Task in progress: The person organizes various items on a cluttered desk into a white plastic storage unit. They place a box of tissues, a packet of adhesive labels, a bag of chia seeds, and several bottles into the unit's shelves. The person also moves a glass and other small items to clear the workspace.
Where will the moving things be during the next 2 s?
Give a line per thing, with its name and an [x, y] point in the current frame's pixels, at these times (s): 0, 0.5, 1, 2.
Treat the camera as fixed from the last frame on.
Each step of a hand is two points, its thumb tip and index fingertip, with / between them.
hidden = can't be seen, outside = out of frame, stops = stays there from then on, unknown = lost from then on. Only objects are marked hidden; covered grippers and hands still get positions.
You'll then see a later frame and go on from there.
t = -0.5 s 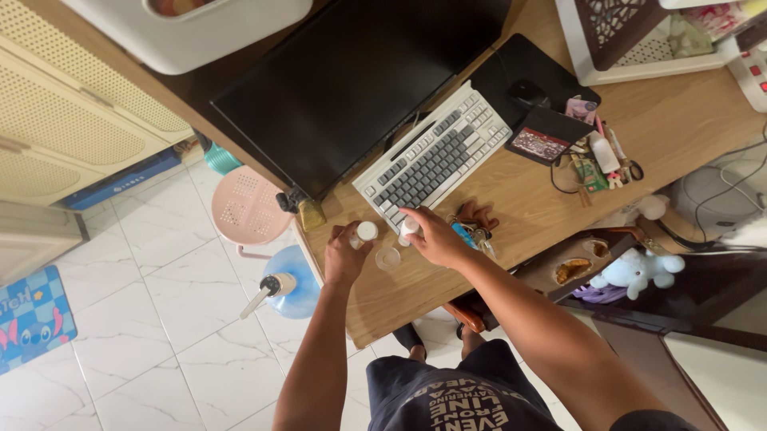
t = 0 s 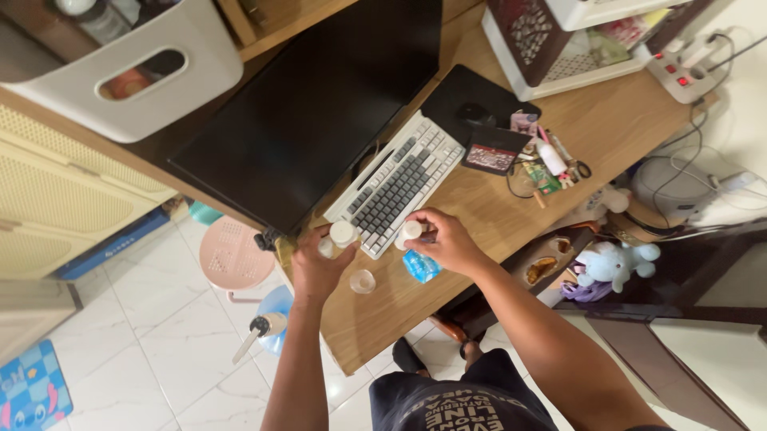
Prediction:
white-capped bottle with yellow label: [343, 236] [512, 215] [676, 157] outside
small white-capped bottle: [326, 248] [487, 229] [646, 172] outside
white plastic pill bottle: [409, 233] [540, 212] [690, 152] outside
left hand: [355, 245]/[334, 227] [522, 234]/[506, 203] [687, 172]/[669, 140] outside
right hand: [406, 243]/[406, 221] [531, 229]/[534, 185] [681, 168]/[692, 135] [720, 4]/outside

